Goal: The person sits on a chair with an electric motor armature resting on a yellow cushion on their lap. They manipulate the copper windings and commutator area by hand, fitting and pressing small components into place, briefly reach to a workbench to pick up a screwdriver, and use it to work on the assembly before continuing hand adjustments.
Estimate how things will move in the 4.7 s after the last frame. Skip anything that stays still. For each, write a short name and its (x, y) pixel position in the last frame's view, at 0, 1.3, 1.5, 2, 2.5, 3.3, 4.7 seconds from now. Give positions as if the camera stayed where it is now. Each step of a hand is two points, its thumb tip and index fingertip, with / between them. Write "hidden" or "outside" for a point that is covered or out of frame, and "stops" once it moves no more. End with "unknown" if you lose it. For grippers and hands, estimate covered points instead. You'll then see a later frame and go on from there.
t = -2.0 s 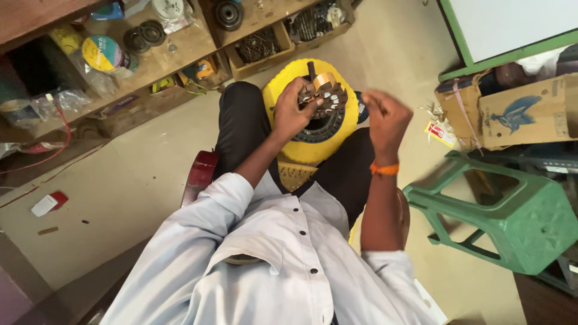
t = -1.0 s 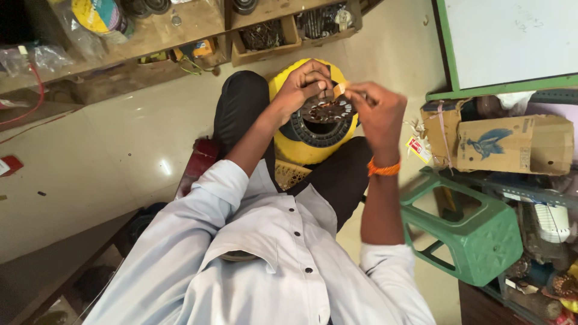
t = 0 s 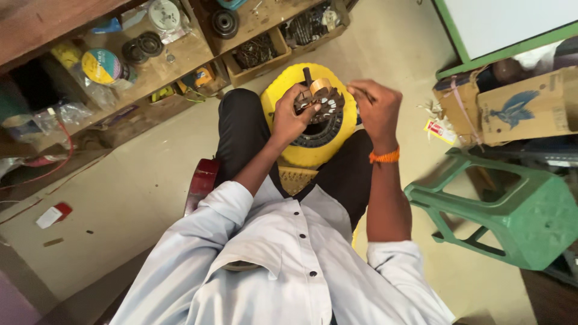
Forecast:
left hand: (319, 106)/(309, 96) (305, 67)/(317, 69) (300, 67)/(310, 66) (325, 107)/(314, 96) (290, 68)/(302, 69) (317, 88)/(314, 41) (328, 102)/(316, 89)
right hand: (352, 88)/(352, 84) (355, 95)/(346, 88) (366, 100)/(353, 87) (336, 77)/(337, 79) (319, 78)/(320, 77) (339, 102)/(341, 103) (338, 75)/(337, 72)

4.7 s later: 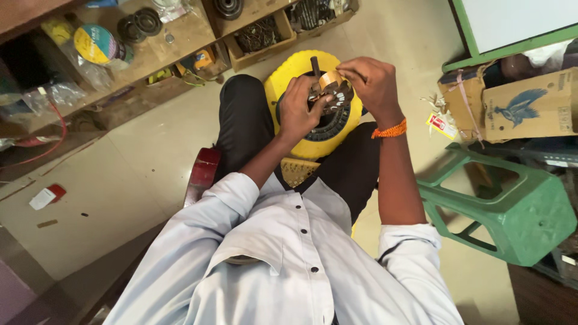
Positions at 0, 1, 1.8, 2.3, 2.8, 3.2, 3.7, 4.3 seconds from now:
left hand: (329, 97)/(319, 83) (324, 73)/(327, 60) (327, 102)/(319, 80) (326, 94)/(319, 80) (312, 62)/(308, 45) (325, 68)/(322, 28) (318, 69)/(324, 54) (327, 106)/(321, 65)
right hand: (342, 71)/(341, 67) (347, 94)/(349, 96) (348, 123)/(347, 120) (346, 65)/(349, 61) (323, 53)/(327, 47) (343, 73)/(349, 70) (326, 104)/(327, 104) (333, 129)/(333, 127)

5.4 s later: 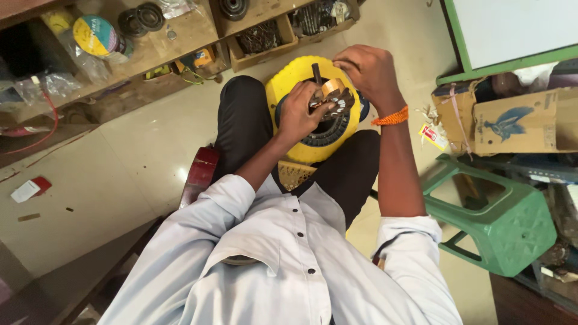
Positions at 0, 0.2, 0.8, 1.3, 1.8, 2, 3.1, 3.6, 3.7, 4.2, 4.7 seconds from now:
left hand: (334, 106)/(322, 92) (306, 77)/(311, 66) (317, 83)/(311, 40) (309, 90)/(308, 62) (318, 99)/(309, 86) (323, 97)/(314, 87) (329, 74)/(317, 45) (320, 79)/(307, 31) (317, 79)/(303, 31) (321, 102)/(314, 60) (325, 95)/(315, 81)
right hand: (336, 64)/(339, 61) (322, 68)/(324, 63) (341, 93)/(345, 90) (315, 139)/(316, 138) (364, 103)/(363, 100) (359, 66)/(360, 63) (332, 53)/(334, 48) (344, 80)/(345, 78) (338, 94)/(340, 93) (320, 139)/(321, 137) (355, 119)/(355, 116)

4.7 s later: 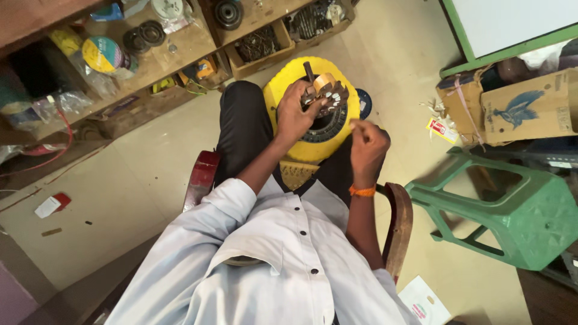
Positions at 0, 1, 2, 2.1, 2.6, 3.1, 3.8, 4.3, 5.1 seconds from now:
left hand: (324, 100)/(313, 88) (299, 58)/(318, 65) (312, 84)/(298, 43) (317, 89)/(317, 57) (321, 107)/(308, 76) (324, 99)/(313, 87) (310, 76)/(302, 57) (317, 79)/(311, 46) (322, 99)/(311, 86)
right hand: (356, 121)/(355, 119) (327, 68)/(326, 64) (331, 117)/(332, 114) (324, 125)/(324, 122) (324, 139)/(325, 134) (355, 75)/(355, 70) (323, 59)/(323, 56) (341, 89)/(344, 86) (348, 121)/(347, 114)

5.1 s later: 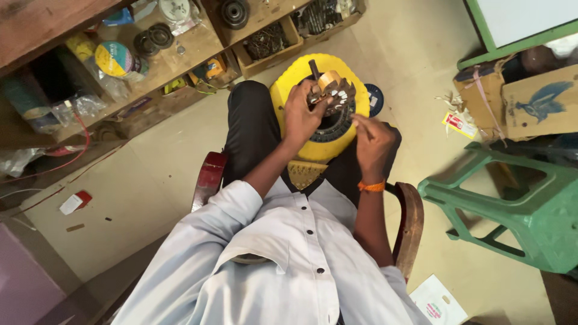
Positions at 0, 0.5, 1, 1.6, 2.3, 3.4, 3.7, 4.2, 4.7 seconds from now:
motor armature with copper windings: (331, 93) (336, 91) (336, 82) (331, 74) (336, 85) (328, 86) (332, 81) (337, 80) (337, 86)
left hand: (330, 99)/(318, 87) (334, 100)/(323, 91) (338, 87)/(327, 66) (334, 70)/(330, 59) (332, 91)/(328, 65) (318, 90)/(310, 63) (333, 88)/(324, 74) (339, 89)/(329, 78) (333, 69)/(321, 25)
right hand: (356, 122)/(355, 115) (345, 69)/(344, 65) (336, 55)/(323, 55) (338, 42)/(333, 39) (337, 49)/(339, 47) (355, 117)/(354, 114) (371, 106)/(369, 101) (342, 38)/(342, 34) (337, 45)/(342, 37)

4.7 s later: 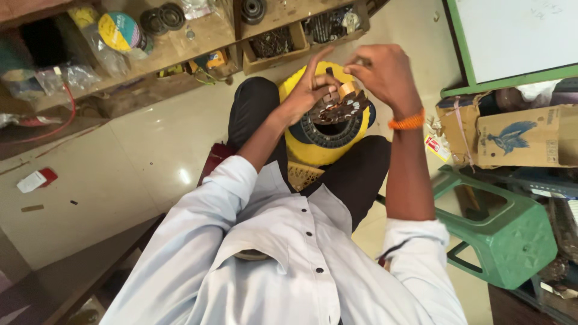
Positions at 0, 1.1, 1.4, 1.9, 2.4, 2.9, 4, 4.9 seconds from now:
motor armature with copper windings: (339, 105) (330, 101) (328, 101) (328, 99) (325, 102) (319, 102) (349, 116) (367, 113)
green-handled screwdriver: hidden hidden hidden hidden hidden hidden outside (522, 1)
left hand: (337, 89)/(332, 48) (321, 91)/(327, 55) (319, 91)/(325, 78) (321, 114)/(315, 82) (318, 110)/(323, 89) (314, 115)/(319, 87) (358, 120)/(369, 100) (364, 124)/(372, 101)
right hand: (346, 70)/(352, 63) (334, 116)/(335, 115) (333, 123)/(334, 121) (325, 134)/(327, 131) (322, 133)/(324, 132) (328, 137)/(332, 132) outside (496, 20)/(497, 16)

